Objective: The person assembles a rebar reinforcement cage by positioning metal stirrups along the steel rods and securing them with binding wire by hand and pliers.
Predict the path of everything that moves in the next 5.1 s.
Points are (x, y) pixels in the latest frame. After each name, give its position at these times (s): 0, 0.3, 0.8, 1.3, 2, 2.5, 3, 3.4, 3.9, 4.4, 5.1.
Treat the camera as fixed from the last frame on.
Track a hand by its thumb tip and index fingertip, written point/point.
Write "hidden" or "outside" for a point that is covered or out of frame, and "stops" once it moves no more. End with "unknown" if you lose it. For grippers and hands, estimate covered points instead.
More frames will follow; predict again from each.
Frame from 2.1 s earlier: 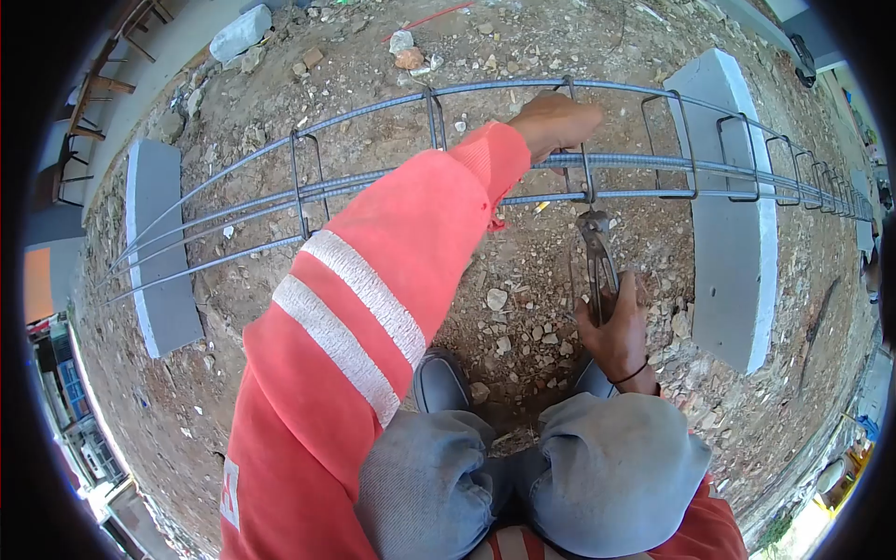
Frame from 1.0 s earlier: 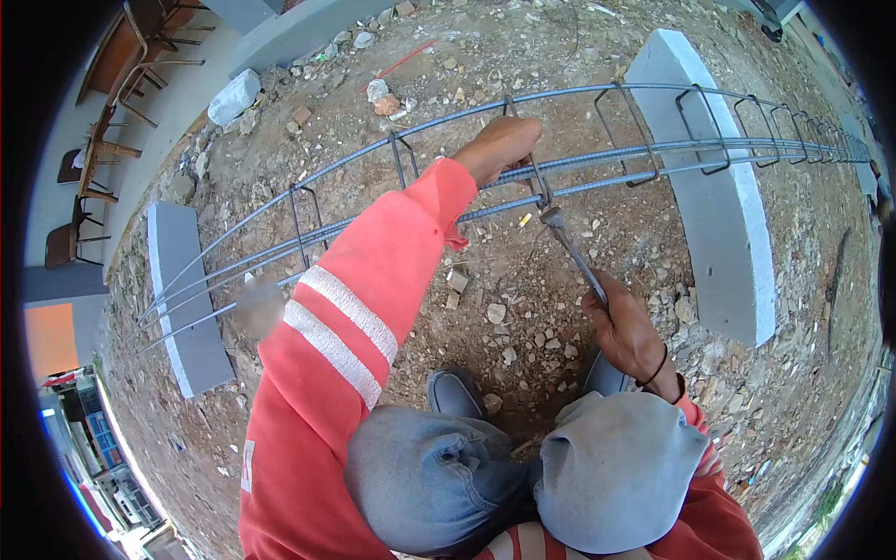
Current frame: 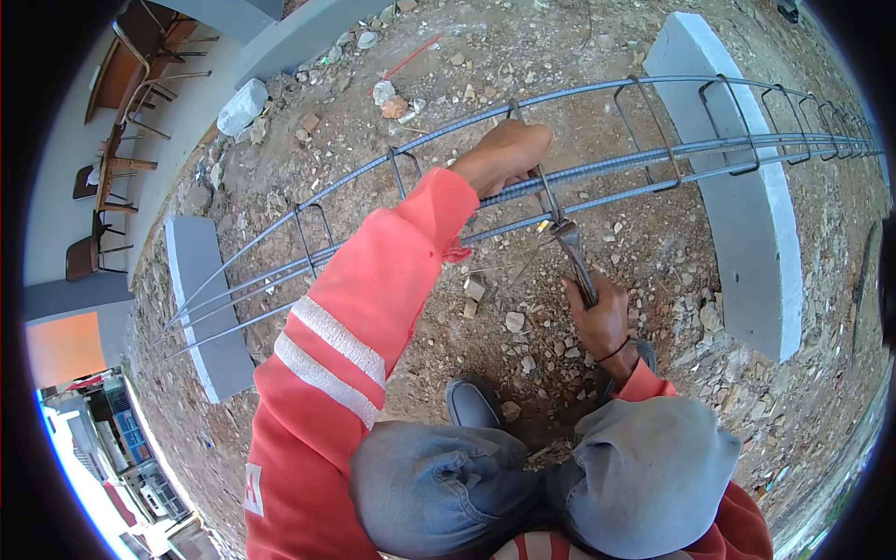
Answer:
long-handled steel pliers: (575, 260) (571, 271) (581, 274) (578, 277) (581, 278) (588, 272) (595, 296) (577, 334) (555, 322) stops
short piece of binding wire: (529, 260) (527, 266) hidden hidden (632, 229) (570, 219) (597, 216) (539, 274) (537, 315) (593, 348) (689, 69)
left hand: (536, 138)/(534, 163) (531, 143)/(532, 166) (534, 138)/(531, 151) (535, 142)/(531, 153) (540, 141)/(537, 154) (547, 138)/(522, 165) (515, 297)/(514, 276) (554, 284)/(557, 262) (536, 334)/(531, 348) (575, 347)/(577, 350) (669, 75)/(663, 95)
right hand: (568, 283)/(583, 290) (559, 295)/(578, 299) (588, 333)/(594, 312) (555, 344)/(569, 355) (559, 357)/(569, 371) (595, 317)/(600, 295) (609, 301)/(570, 314) (562, 343)/(540, 351) (545, 318)/(538, 281) (611, 372)/(615, 365) (735, 90)/(716, 88)

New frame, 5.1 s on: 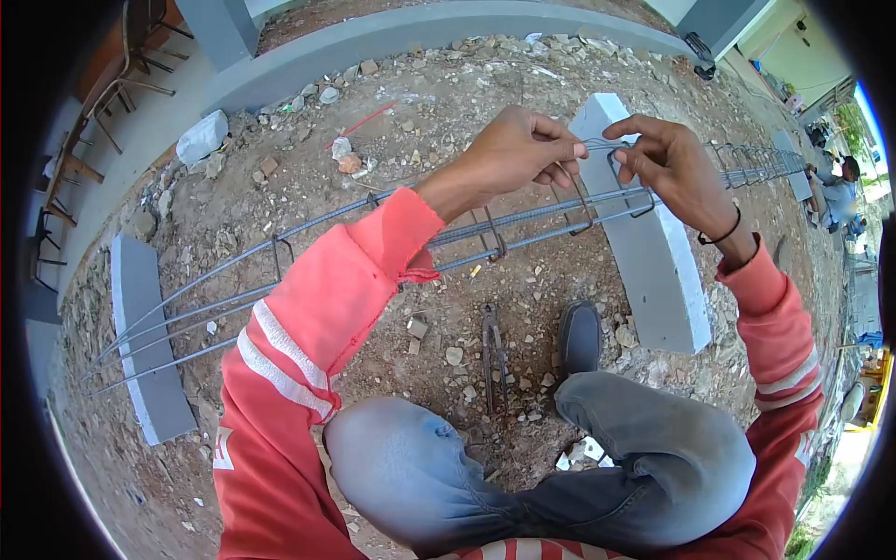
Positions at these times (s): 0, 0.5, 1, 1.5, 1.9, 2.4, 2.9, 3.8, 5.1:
short piece of binding wire: (599, 144) (564, 141) (545, 153) (553, 154) (557, 146) (555, 146) (550, 154) (556, 160) (552, 144)
left hand: (586, 149)/(582, 161) (552, 141)/(545, 149) (529, 139)/(516, 156) (542, 153)/(541, 163) (559, 143)/(557, 148) (553, 143)/(548, 146) (547, 148)/(546, 149) (554, 144)/(549, 148) (565, 152)/(535, 124)
right hand: (626, 154)/(615, 154) (603, 133)/(600, 132) (577, 150)/(579, 150) (571, 157)/(570, 153) (570, 148)/(571, 147) (561, 139)/(560, 135) (558, 155)/(563, 169) (564, 172)/(566, 178) (561, 137)/(558, 134)

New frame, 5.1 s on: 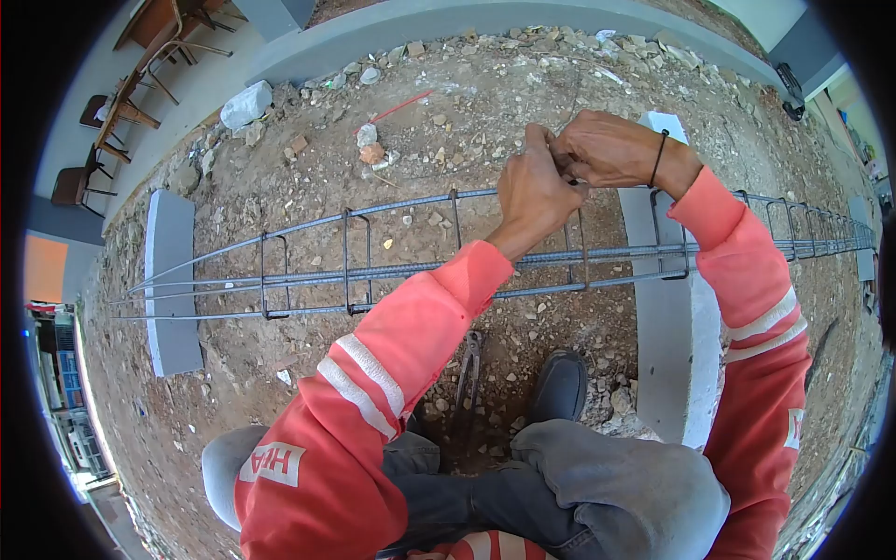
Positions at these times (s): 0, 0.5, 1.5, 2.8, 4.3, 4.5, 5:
long-handled steel pliers: (469, 372) (469, 372) (469, 372) hidden (708, 213) (687, 131) (651, 115)
left hand: (581, 187)/(548, 145) (587, 185)/(547, 134) (579, 203)/(558, 168) (608, 229)/(572, 210) (605, 227)/(594, 223) (607, 226)/(592, 225) (608, 223)/(587, 219)
right hand: (576, 168)/(574, 162) (569, 160)/(567, 163) (586, 185)/(581, 159) (466, 372)/(483, 364) (704, 221)/(691, 200) (715, 143)/(701, 134) (659, 129)/(633, 101)

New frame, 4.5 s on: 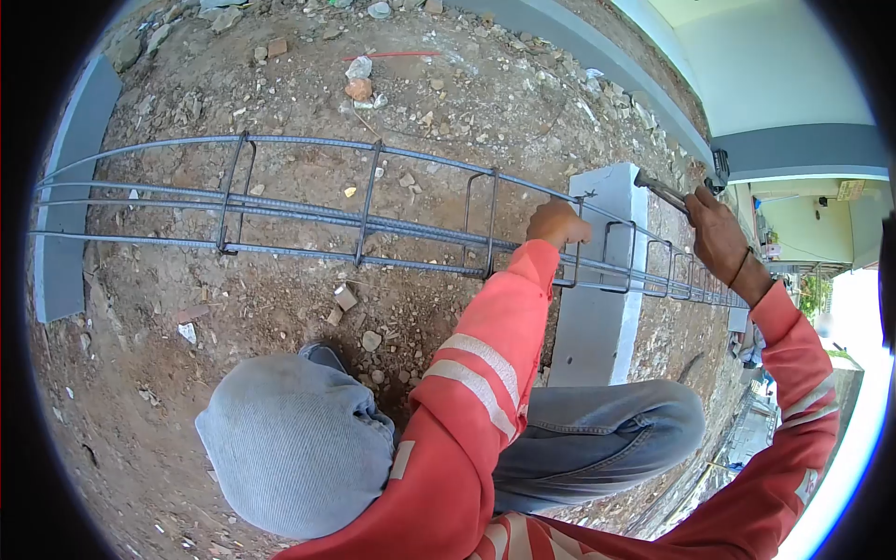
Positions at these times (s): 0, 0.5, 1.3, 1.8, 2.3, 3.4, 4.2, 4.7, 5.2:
long-handled steel pliers: (683, 204) (655, 180) (635, 183) (625, 201) (624, 193) (620, 207) (628, 196) (618, 201) (618, 189)
right hand: (698, 220)/(693, 212) (663, 193)/(653, 166) (659, 182)/(646, 167) (668, 243)/(657, 217) (686, 202)/(675, 188) (671, 256)/(677, 229) (677, 206)/(682, 193) (685, 238)/(680, 208) (685, 204)/(674, 172)

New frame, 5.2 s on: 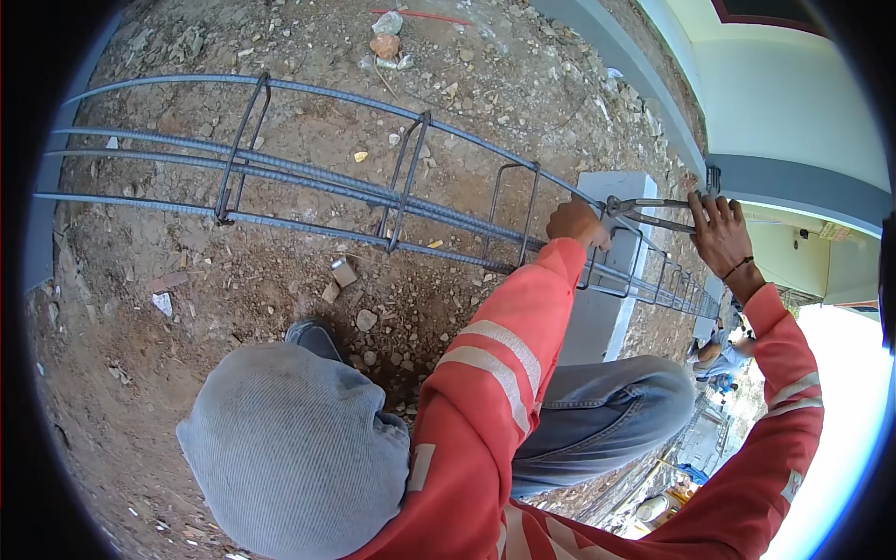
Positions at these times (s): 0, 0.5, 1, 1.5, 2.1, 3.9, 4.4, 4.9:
long-handled steel pliers: (658, 213) (659, 225) (666, 219) (674, 263) (652, 354) (626, 362) stops
long piece of binding wire: (580, 102) (580, 102) (580, 102) (580, 102) (580, 102) (727, 149) (755, 159) (783, 172)
left hand: (602, 249)/(579, 226) (600, 246)/(579, 233) (598, 245)/(577, 235) (601, 249)/(579, 239) (581, 128)/(570, 105) (744, 129)/(744, 120) unknown
right hand: (698, 229)/(695, 198) (681, 253)/(697, 251) (693, 234)/(695, 210) (672, 302)/(666, 287) (630, 383)/(639, 355) (847, 338)/(845, 348) unknown

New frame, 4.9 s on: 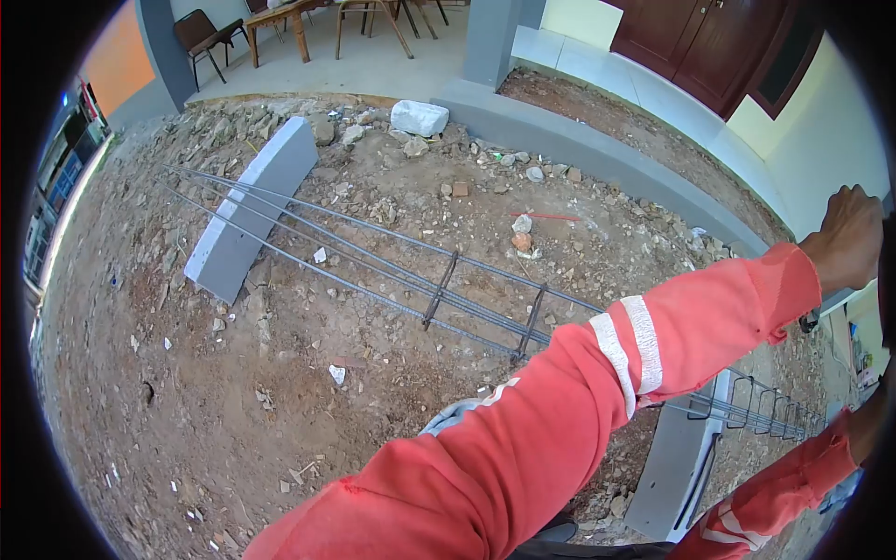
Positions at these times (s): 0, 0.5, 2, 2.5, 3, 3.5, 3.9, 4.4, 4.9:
long piece of binding wire: (813, 238) (834, 230) (665, 239) (655, 236) (664, 228) (676, 234) (679, 246) (703, 266) (657, 252)
left hand: (880, 258)/(879, 253) (868, 253)/(864, 248) (707, 255)/(702, 256) (691, 232)/(680, 235) (711, 245)/(695, 248) (740, 283)/(750, 275) (734, 307)/(752, 296) (730, 309)/(738, 296) (705, 294)/(704, 290)

